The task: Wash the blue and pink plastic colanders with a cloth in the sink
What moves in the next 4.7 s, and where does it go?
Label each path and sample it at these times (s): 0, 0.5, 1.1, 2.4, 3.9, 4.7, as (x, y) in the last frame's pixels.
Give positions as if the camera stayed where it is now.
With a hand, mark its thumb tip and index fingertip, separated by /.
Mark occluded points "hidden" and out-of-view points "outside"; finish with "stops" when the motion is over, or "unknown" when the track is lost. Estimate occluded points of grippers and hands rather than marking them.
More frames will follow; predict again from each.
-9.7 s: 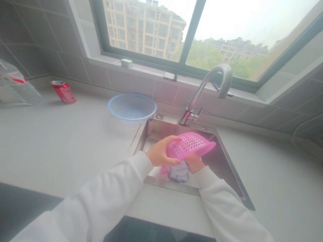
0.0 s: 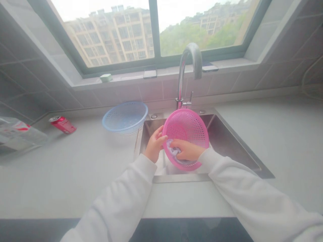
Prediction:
pink plastic colander: (186, 138) (182, 136) (192, 142) (189, 143) (184, 136) (192, 140)
white and purple striped cloth: (177, 152) (176, 150) (181, 137) (177, 156) (178, 154) (181, 147)
left hand: (168, 135)/(166, 126) (161, 132)/(160, 125) (168, 136)/(168, 126) (171, 140)/(171, 128) (172, 140)/(168, 126) (176, 145)/(176, 128)
right hand: (179, 155)/(172, 153) (181, 155)/(174, 152) (185, 132)/(185, 127) (180, 157)/(172, 152) (181, 156)/(175, 156) (179, 139)/(174, 134)

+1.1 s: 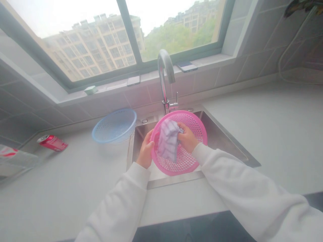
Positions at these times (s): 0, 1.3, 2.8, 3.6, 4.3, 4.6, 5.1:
pink plastic colander: (180, 143) (177, 145) (171, 138) (179, 141) (170, 137) (177, 139) (170, 135)
white and purple striped cloth: (169, 139) (168, 159) (170, 156) (171, 149) (168, 143) (163, 146) (161, 146)
left hand: (155, 141)/(156, 130) (158, 144)/(159, 132) (160, 144)/(155, 131) (165, 148)/(163, 131) (151, 140)/(150, 129) (157, 143)/(156, 130) (152, 142)/(150, 128)
right hand: (172, 134)/(172, 129) (172, 158)/(164, 155) (174, 157)/(168, 158) (169, 141)/(163, 137) (170, 144)/(166, 143) (165, 149)/(159, 147) (165, 150)/(159, 149)

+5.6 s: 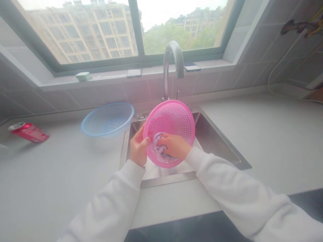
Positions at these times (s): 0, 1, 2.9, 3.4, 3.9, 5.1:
pink plastic colander: (170, 132) (170, 134) (180, 139) (177, 145) (176, 148) (166, 158)
white and purple striped cloth: (160, 144) (160, 146) hidden hidden (185, 153) (185, 127)
left hand: (151, 136)/(149, 123) (153, 139)/(149, 122) (161, 142)/(157, 127) (152, 133)/(152, 125) (149, 130)/(155, 130) (160, 145)/(154, 148)

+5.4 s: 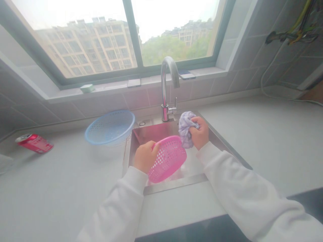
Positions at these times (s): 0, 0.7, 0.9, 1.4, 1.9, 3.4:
pink plastic colander: (167, 159) (160, 159) (164, 152) (168, 149) (162, 156) (165, 148)
white and purple striped cloth: (187, 128) (166, 143) (177, 139) (187, 138) (171, 142) (189, 140)
left hand: (158, 143)/(156, 149) (162, 150)/(161, 148) (163, 151)/(159, 151) (162, 153)/(158, 155) (161, 152)/(159, 152) (156, 156)/(150, 153)
right hand: (189, 126)/(189, 123) (170, 149)/(166, 147) (176, 136)/(173, 131) (184, 129)/(180, 128) (171, 146)/(168, 143) (181, 128)/(182, 129)

